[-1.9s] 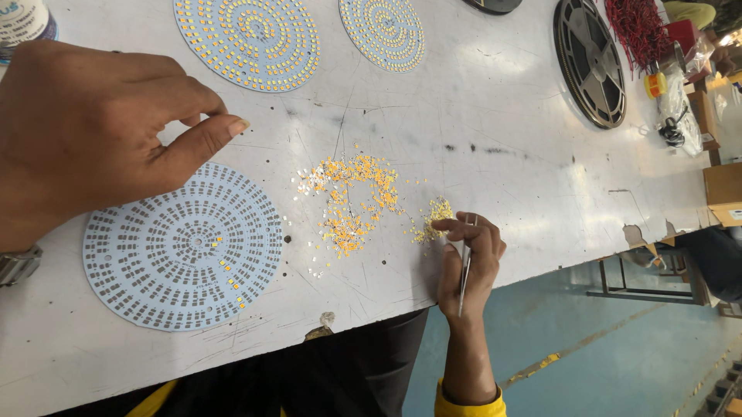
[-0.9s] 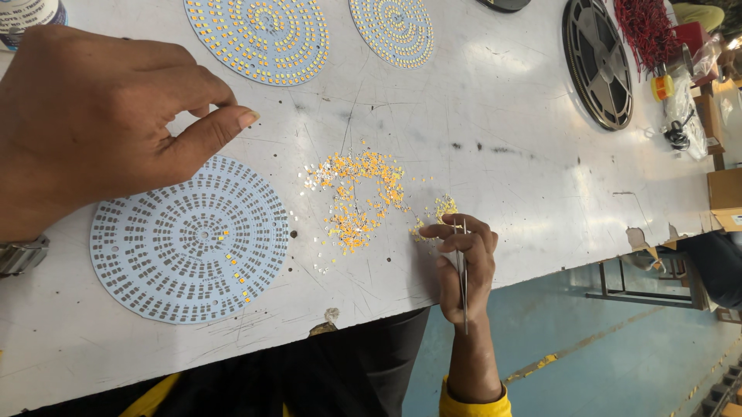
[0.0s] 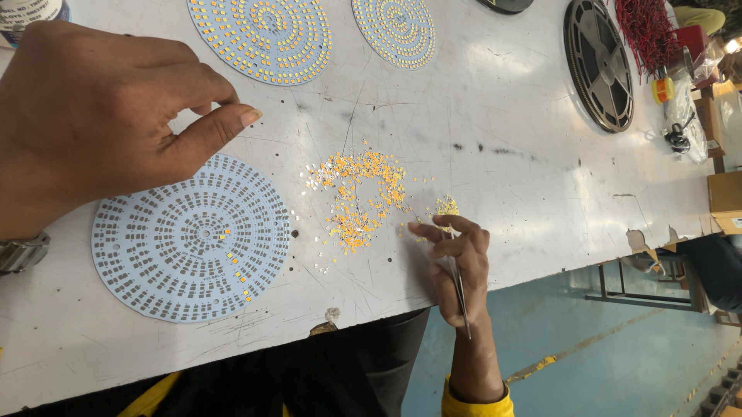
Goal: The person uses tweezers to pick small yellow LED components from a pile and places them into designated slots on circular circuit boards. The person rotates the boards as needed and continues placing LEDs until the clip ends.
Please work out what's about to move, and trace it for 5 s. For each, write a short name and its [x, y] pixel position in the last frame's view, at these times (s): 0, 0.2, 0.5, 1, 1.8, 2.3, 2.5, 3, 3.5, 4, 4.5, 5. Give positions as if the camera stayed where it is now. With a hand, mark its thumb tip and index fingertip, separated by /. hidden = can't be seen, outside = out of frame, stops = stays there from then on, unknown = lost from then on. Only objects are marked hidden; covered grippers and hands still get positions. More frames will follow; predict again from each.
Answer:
metal tweezers: [459, 287] [454, 286] [456, 286] [452, 276] [423, 266] [431, 257] [432, 255] [536, 209] [490, 194] [500, 168] [502, 291] [446, 196]
small pile of yellow LED chips: [444, 215] [444, 215] [446, 215] [444, 216] [445, 222] [449, 219] [450, 214] [453, 232] stops
left hand: [244, 118]/[217, 108] [246, 118]/[217, 108] [246, 117]/[219, 109] [245, 117]/[216, 107] [246, 98]/[217, 94] [261, 74]/[237, 73] [261, 90]/[224, 88] [223, 87]/[204, 97] [194, 54]/[168, 68] [221, 83]/[192, 90] [240, 115]/[211, 113] [262, 131]/[222, 138]
right hand: [436, 274]/[434, 252] [434, 274]/[433, 250] [439, 268]/[434, 247] [434, 246]/[439, 236] [389, 263]/[420, 232] [396, 250]/[427, 222] [401, 239]/[434, 215] [544, 181]/[525, 174] [496, 172]/[458, 183] [484, 138]/[469, 144] [497, 235]/[478, 229] [438, 165]/[437, 162]

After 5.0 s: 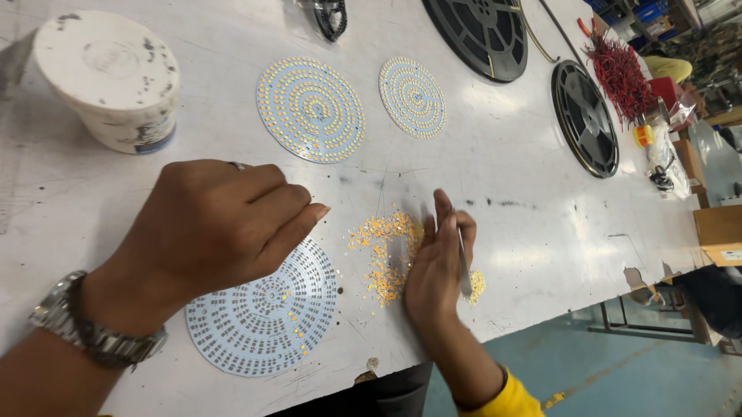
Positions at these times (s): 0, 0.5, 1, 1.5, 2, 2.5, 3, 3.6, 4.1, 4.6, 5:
metal tweezers: [460, 249] [488, 341] [434, 256] [454, 246] [459, 230] [476, 304] [444, 301] [440, 325] [456, 344] [408, 374] [421, 365]
round circuit board with few LEDs: [262, 305] [262, 305] [262, 305] [262, 305] [262, 305] [262, 305] [262, 305] [278, 314] [278, 314] [264, 322] [260, 318]
pile of orange LED chips: [391, 251] [374, 247] [373, 227] [386, 219] [380, 213] [372, 225] stops
left hand: [318, 210]/[286, 216] [321, 201]/[280, 210] [321, 206]/[279, 214] [315, 204]/[273, 213] [313, 198]/[271, 207] [293, 184]/[273, 175] [277, 181]/[269, 170] [316, 208]/[303, 199] [316, 202]/[303, 203] [322, 211]/[311, 197] [305, 195]/[285, 190]
right hand: [453, 221]/[450, 218] [481, 318]/[445, 326] [423, 236]/[398, 246] [442, 203]/[428, 202] [440, 196]/[422, 195] [478, 281]/[445, 262] [428, 290]/[433, 272] [450, 326]/[436, 310] [445, 335]/[435, 312] [410, 370]/[394, 360] [415, 364]/[404, 353]

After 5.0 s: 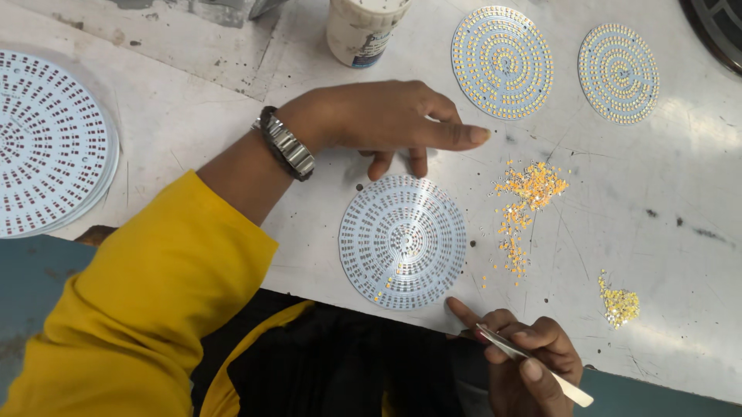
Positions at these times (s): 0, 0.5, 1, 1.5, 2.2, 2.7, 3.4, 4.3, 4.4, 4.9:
metal tweezers: [533, 365] [534, 365] [509, 371] [508, 361] [513, 363] [515, 353] [494, 334] [469, 312] [466, 314] [479, 294]
round circuit board with few LEDs: [402, 242] [387, 246] [386, 256] [385, 259] [382, 274] stops
single yellow LED chip: [485, 281] [485, 281] [485, 281] [485, 281] [485, 281] [483, 286] [418, 286] [382, 284] [378, 286] [385, 279]
left hand: [480, 141]/[447, 143] [482, 132]/[446, 128] [485, 151]/[452, 165] [488, 179]/[458, 172] [485, 183]/[458, 175] [484, 184]/[454, 173] [512, 201]/[475, 195] [530, 226]/[485, 211] [530, 226]/[486, 211] [528, 230]/[480, 214]
right hand: [527, 360]/[518, 345] [515, 360]/[520, 344] [491, 356]/[497, 342] [490, 336]/[505, 342] [493, 336]/[504, 337] [497, 333]/[508, 324] [460, 316]/[475, 304] [437, 306]/[447, 293] [435, 310]/[444, 295] [448, 304]/[448, 280]

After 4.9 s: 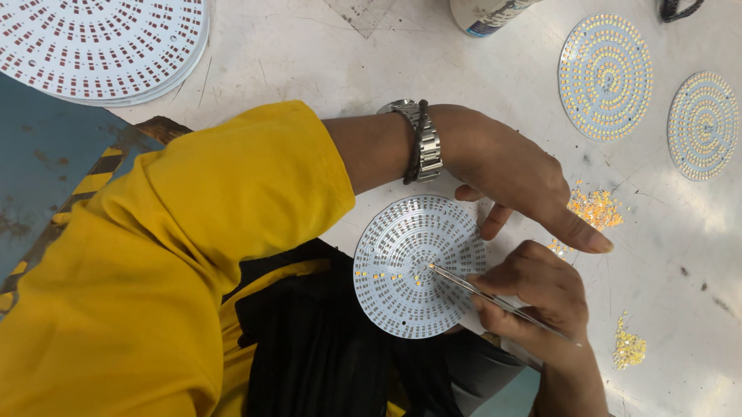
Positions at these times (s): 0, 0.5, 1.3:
metal tweezers: [506, 305] [482, 313] [477, 311]
single yellow LED chip: [430, 265] [417, 265] [416, 259]
right hand: [470, 305]/[478, 282] [450, 299]/[466, 292] [443, 296]/[456, 283]

